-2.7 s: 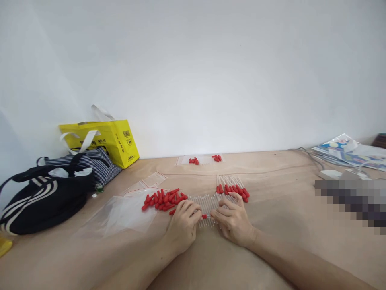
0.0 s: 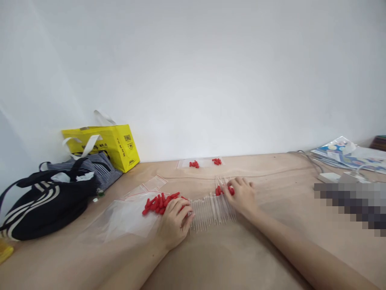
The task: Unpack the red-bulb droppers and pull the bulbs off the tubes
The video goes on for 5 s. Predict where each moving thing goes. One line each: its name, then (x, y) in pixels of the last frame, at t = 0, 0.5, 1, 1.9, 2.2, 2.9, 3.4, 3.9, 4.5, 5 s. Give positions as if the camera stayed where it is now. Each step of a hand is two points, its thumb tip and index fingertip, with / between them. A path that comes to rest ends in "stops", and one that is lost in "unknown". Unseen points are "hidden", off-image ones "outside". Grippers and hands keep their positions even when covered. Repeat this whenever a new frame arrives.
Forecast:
red rubber bulb: hidden (233, 196) (221, 212) (205, 216) (206, 216) (167, 194) hidden hidden hidden hidden
clear dropper tube: hidden hidden (216, 192) (212, 216) (212, 216) (219, 204) (217, 210) hidden hidden hidden
red rubber bulb: hidden hidden hidden hidden hidden (217, 192) (217, 192) (217, 192) (225, 190) (213, 190)
left hand: (191, 213)/(192, 213) (192, 215)/(193, 216) (207, 213)/(209, 207) (203, 216)/(203, 219) (196, 218)/(202, 222) (165, 196)/(170, 190) (166, 200)/(167, 200) (189, 201)/(192, 199) (225, 181)/(220, 184) (211, 183)/(213, 194)
right hand: (225, 189)/(227, 189) (233, 185)/(235, 191) (214, 199)/(214, 199) (218, 217)/(213, 220) (217, 216)/(214, 221) (227, 207)/(214, 201) (219, 208)/(215, 209) (227, 206)/(223, 208) (235, 206)/(231, 210) (228, 205)/(228, 204)

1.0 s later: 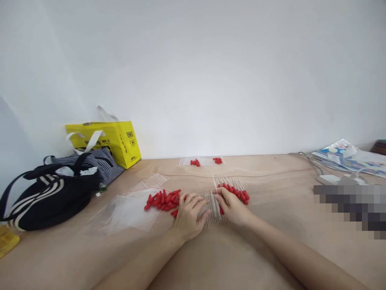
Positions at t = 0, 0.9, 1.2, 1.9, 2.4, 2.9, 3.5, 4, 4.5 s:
red rubber bulb: (221, 209) (206, 213) (206, 213) (169, 191) hidden hidden hidden hidden hidden
clear dropper tube: (217, 190) (212, 213) (212, 213) (219, 202) (217, 207) hidden hidden hidden hidden
red rubber bulb: hidden hidden hidden (218, 190) (218, 190) (218, 190) (225, 189) (214, 188) (212, 207)
clear dropper tube: hidden hidden hidden hidden hidden hidden hidden (212, 175) (199, 202)
left hand: (208, 210)/(210, 205) (204, 212)/(204, 216) (197, 214)/(203, 219) (167, 192)/(171, 187) (168, 196)/(168, 196) (190, 198)/(194, 197) (226, 180)/(220, 183) (212, 181)/(213, 192) (196, 204)/(191, 200)
right hand: (215, 196)/(214, 197) (218, 214)/(213, 217) (217, 214)/(214, 218) (227, 205)/(215, 199) (220, 206)/(215, 206) (228, 204)/(223, 206) (235, 204)/(231, 208) (229, 203)/(229, 202) (213, 208)/(209, 207)

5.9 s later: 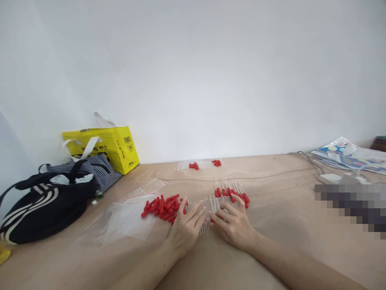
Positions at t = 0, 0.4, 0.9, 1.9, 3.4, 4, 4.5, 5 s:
red rubber bulb: (212, 220) (239, 204) (237, 202) hidden hidden hidden hidden hidden
clear dropper tube: (207, 219) (184, 209) hidden hidden hidden hidden hidden hidden
red rubber bulb: hidden (217, 194) (217, 194) (218, 194) (219, 216) (212, 227) (229, 214) (239, 202)
clear dropper tube: hidden hidden hidden hidden (211, 214) (204, 227) (196, 219) (200, 203)
left hand: (203, 219)/(208, 217) (178, 209)/(184, 211) (172, 200)/(175, 200) (221, 198)/(221, 191) (204, 216)/(209, 213) (199, 225)/(200, 230) (191, 218)/(192, 224) (197, 203)/(200, 204)
right hand: (215, 219)/(210, 217) (238, 204)/(234, 204) (238, 204)/(233, 203) (247, 194)/(247, 197) (221, 216)/(218, 217) (217, 226)/(215, 228) (231, 215)/(229, 219) (237, 201)/(240, 205)

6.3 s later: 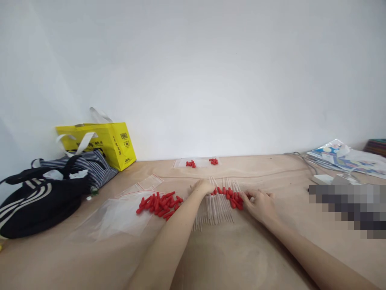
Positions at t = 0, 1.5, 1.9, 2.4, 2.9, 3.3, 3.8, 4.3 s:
red rubber bulb: (213, 193) (196, 215) (196, 217) (181, 207) (156, 205) hidden hidden hidden
clear dropper tube: hidden (203, 215) (203, 216) (220, 199) (227, 204) hidden hidden hidden
left hand: (213, 191)/(210, 191) (195, 214)/(199, 214) (191, 216)/(196, 219) (176, 207)/(180, 208) (167, 204)/(160, 206) (170, 200)/(168, 204) (215, 188)/(208, 189) (207, 183)/(206, 183)
right hand: (242, 192)/(243, 201) (213, 214)/(205, 215) (214, 214)/(206, 217) (229, 203)/(225, 203) (234, 202)/(230, 204) (224, 208)/(225, 205) (231, 199)/(232, 203) (233, 198)/(230, 202)

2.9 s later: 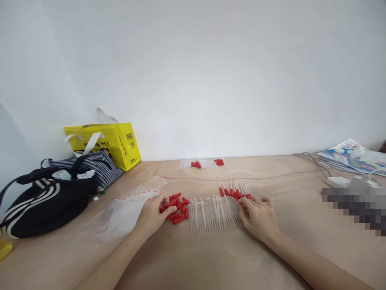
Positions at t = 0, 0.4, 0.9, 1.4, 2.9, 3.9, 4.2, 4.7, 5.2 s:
red rubber bulb: (221, 193) (221, 193) (223, 193) hidden (211, 227) (156, 199) hidden hidden hidden
clear dropper tube: (219, 183) (219, 183) hidden hidden (217, 225) (238, 199) (239, 200) (237, 210) hidden
clear dropper tube: hidden hidden hidden hidden (223, 183) (223, 183) (223, 183) (223, 183) (214, 181)
left hand: (174, 205)/(167, 207) (178, 201)/(175, 204) (222, 189)/(215, 190) (215, 184)/(213, 184) (202, 227)/(206, 230) (163, 197)/(156, 198) (156, 192)/(152, 201) (186, 195)/(184, 198) (229, 190)/(224, 188)
right hand: (243, 204)/(239, 206) (233, 210)/(234, 207) (241, 201)/(241, 204) (242, 200)/(240, 204) (226, 223)/(220, 225) (245, 203)/(237, 200) (247, 203)/(241, 204) (241, 207)/(236, 206) (248, 194)/(248, 201)

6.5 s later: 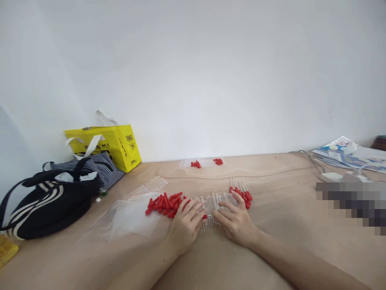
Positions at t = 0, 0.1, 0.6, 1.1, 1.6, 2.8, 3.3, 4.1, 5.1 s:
red rubber bulb: (204, 217) (205, 216) (207, 221) (191, 206) (165, 199) hidden hidden hidden hidden
clear dropper tube: (210, 216) (211, 215) (213, 221) (224, 199) (232, 201) hidden hidden hidden hidden
red rubber bulb: hidden hidden (231, 190) (231, 190) (231, 190) (236, 193) (199, 193) (206, 219) (179, 202)
clear dropper tube: hidden hidden hidden hidden hidden hidden (208, 184) (211, 219) (226, 197)
left hand: (203, 217)/(208, 213) (204, 217)/(209, 213) (205, 218)/(209, 220) (187, 207)/(191, 204) (169, 199)/(167, 197) (235, 192)/(231, 191) (199, 197)/(199, 198) (204, 219)/(208, 216) (177, 203)/(181, 199)
right hand: (221, 214)/(212, 215) (220, 216)/(212, 215) (223, 218)/(215, 220) (234, 200)/(229, 198) (235, 200)/(230, 199) (251, 187)/(250, 195) (240, 197)/(235, 192) (221, 219)/(211, 218) (231, 201)/(227, 200)

